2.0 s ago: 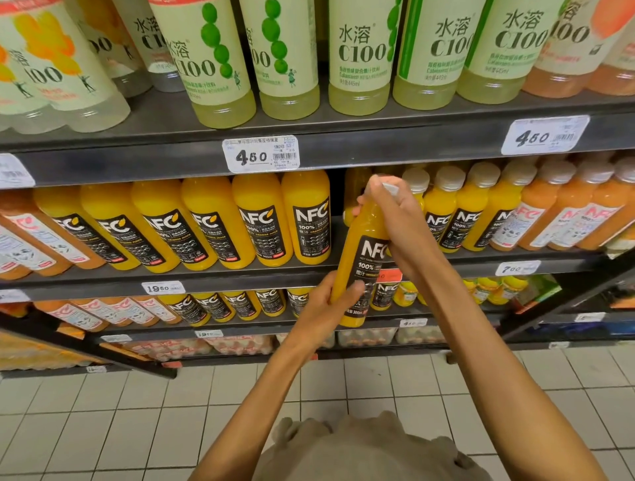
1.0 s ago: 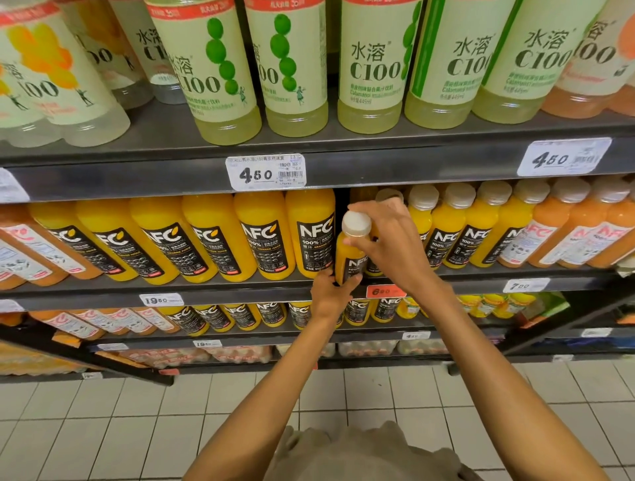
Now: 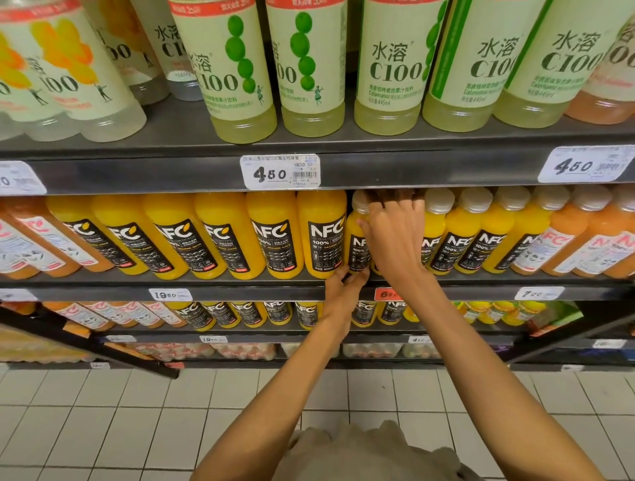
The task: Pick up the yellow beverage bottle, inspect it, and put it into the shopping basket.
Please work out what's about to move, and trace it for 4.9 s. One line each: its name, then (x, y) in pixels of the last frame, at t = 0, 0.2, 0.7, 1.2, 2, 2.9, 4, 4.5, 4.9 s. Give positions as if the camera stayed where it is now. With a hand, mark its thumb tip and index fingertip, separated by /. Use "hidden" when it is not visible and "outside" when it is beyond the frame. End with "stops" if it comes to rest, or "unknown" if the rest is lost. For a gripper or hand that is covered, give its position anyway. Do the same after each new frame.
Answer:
large yellow NFC juice bottle: (323, 234) (323, 234) (320, 238) (324, 280) (396, 382) hidden hidden hidden hidden
left hand: (366, 272)/(363, 264) (338, 286)/(333, 275) (318, 284)/(309, 268) (349, 328)/(315, 287) (372, 385)/(380, 366) unknown
right hand: (365, 224)/(378, 229) (323, 216)/(357, 232) (313, 199)/(335, 221) (304, 228)/(330, 237) (516, 316)/(473, 301) unknown

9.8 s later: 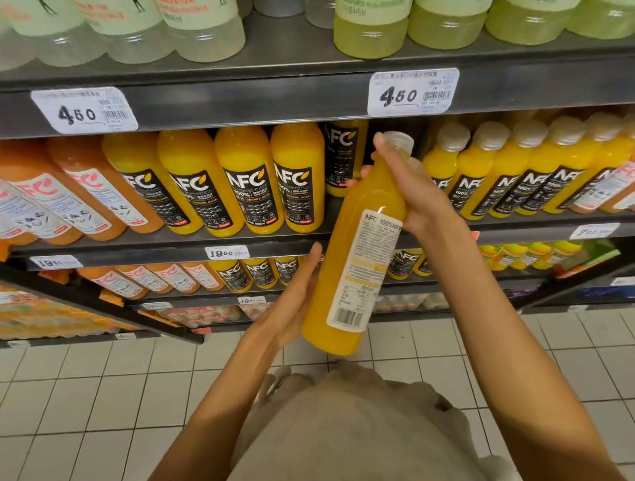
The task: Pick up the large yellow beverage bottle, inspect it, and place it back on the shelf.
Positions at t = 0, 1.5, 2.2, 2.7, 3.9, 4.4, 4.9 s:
large yellow NFC juice bottle: (359, 253) (365, 223) (360, 180) (361, 176) (350, 159) stops
large yellow NFC juice bottle: (299, 178) (299, 178) (299, 178) (299, 178) (317, 211) (266, 282) (283, 281)
left hand: (321, 250)/(353, 252) (370, 267)/(357, 240) (371, 218)/(332, 206) (369, 212)/(340, 203) (311, 262)/(279, 214) (205, 309)/(258, 297) (233, 276)/(295, 301)
right hand: (371, 140)/(366, 157) (373, 132)/(360, 149) (367, 140)/(368, 163) (360, 148)/(370, 117) (292, 163)/(301, 165) (282, 173)/(266, 185) (295, 177)/(274, 195)

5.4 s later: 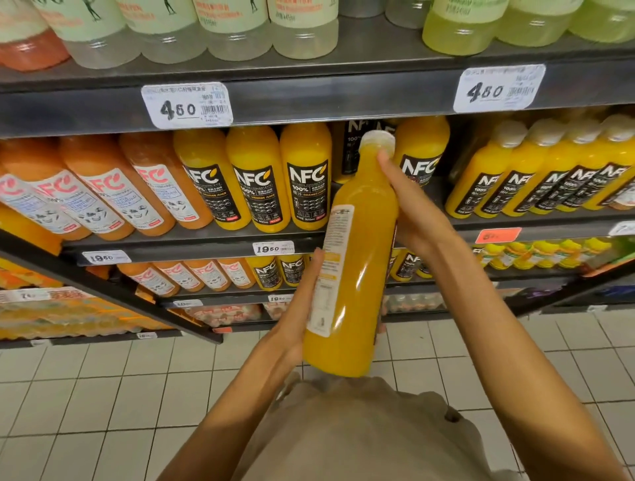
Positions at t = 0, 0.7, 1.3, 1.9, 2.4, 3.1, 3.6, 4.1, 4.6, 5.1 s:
large yellow NFC juice bottle: (353, 263) (358, 254) (360, 227) (357, 236) (350, 267) (345, 259) (355, 249) (360, 199) (355, 176) (360, 172)
left hand: (336, 255)/(378, 267) (329, 257)/(359, 258) (373, 298)/(345, 246) (364, 302)/(351, 265) (338, 279)/(364, 277) (324, 251)/(368, 263) (347, 255)/(353, 250) (364, 252)/(340, 207) (371, 225)/(335, 196) (371, 221)/(336, 200)
right hand: (375, 154)/(351, 173) (362, 160)/(356, 173) (348, 189)/(351, 157) (372, 164)/(358, 147) (356, 173)/(341, 185) (370, 151)/(344, 169) (356, 168)/(348, 178) (364, 132)/(372, 143) (353, 143)/(377, 157) (362, 130)/(369, 130)

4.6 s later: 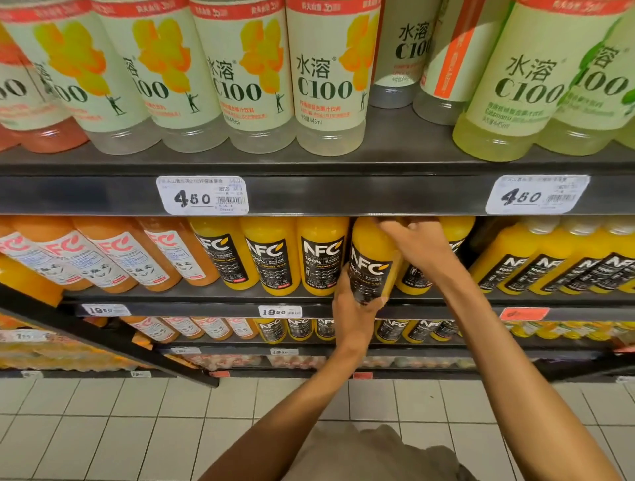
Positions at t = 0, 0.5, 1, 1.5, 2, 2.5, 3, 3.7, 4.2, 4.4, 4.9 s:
large yellow NFC juice bottle: (373, 260) (379, 259) (379, 255) (383, 239) stops
large yellow NFC juice bottle: (322, 256) (322, 256) (322, 256) (322, 256) (322, 261) (334, 337) (360, 356) (365, 375) (274, 370) (245, 390) (266, 401)
left hand: (386, 299)/(348, 263) (385, 294)/(350, 267) (379, 289)/(354, 277) (330, 307)/(314, 281) (331, 314)/(305, 287) (330, 396)/(314, 342) (343, 394)/(344, 354) (344, 372)/(394, 371) (263, 370)/(291, 358) (212, 388)/(288, 374) (221, 434)/(285, 378)
right hand: (372, 221)/(398, 241) (383, 214)/(390, 212) (400, 226)/(407, 238) (298, 226)/(321, 248) (310, 220)/(326, 238) (368, 234)/(357, 243) (365, 238)/(353, 245) (378, 244)/(349, 262) (312, 242)/(298, 253) (301, 257)/(273, 262) (295, 257)/(287, 270)

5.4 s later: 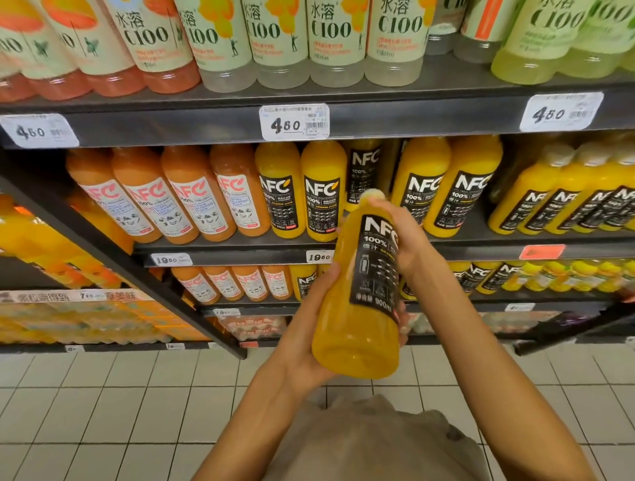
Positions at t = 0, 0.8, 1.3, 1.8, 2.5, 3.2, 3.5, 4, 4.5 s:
large yellow NFC juice bottle: (363, 288) (368, 236) (369, 220) (370, 195) (369, 190) (368, 188) (373, 178) stops
large yellow NFC juice bottle: (323, 191) (323, 191) (323, 191) (323, 191) (323, 191) (323, 191) (323, 191) (315, 195) (306, 240)
left hand: (353, 275)/(396, 285) (372, 293)/(355, 246) (376, 265)/(362, 230) (379, 238)/(352, 211) (377, 227)/(343, 222) (355, 234)/(347, 220) (311, 235)/(298, 213) (322, 243)/(302, 215) (310, 294)/(291, 253)
right hand: (362, 201)/(351, 213) (350, 226)/(356, 189) (368, 171)/(371, 161) (365, 156)/(373, 158) (363, 167)/(388, 160) (377, 158)/(389, 175) (307, 164)/(329, 174) (294, 163)/(312, 168) (312, 173)/(310, 171)

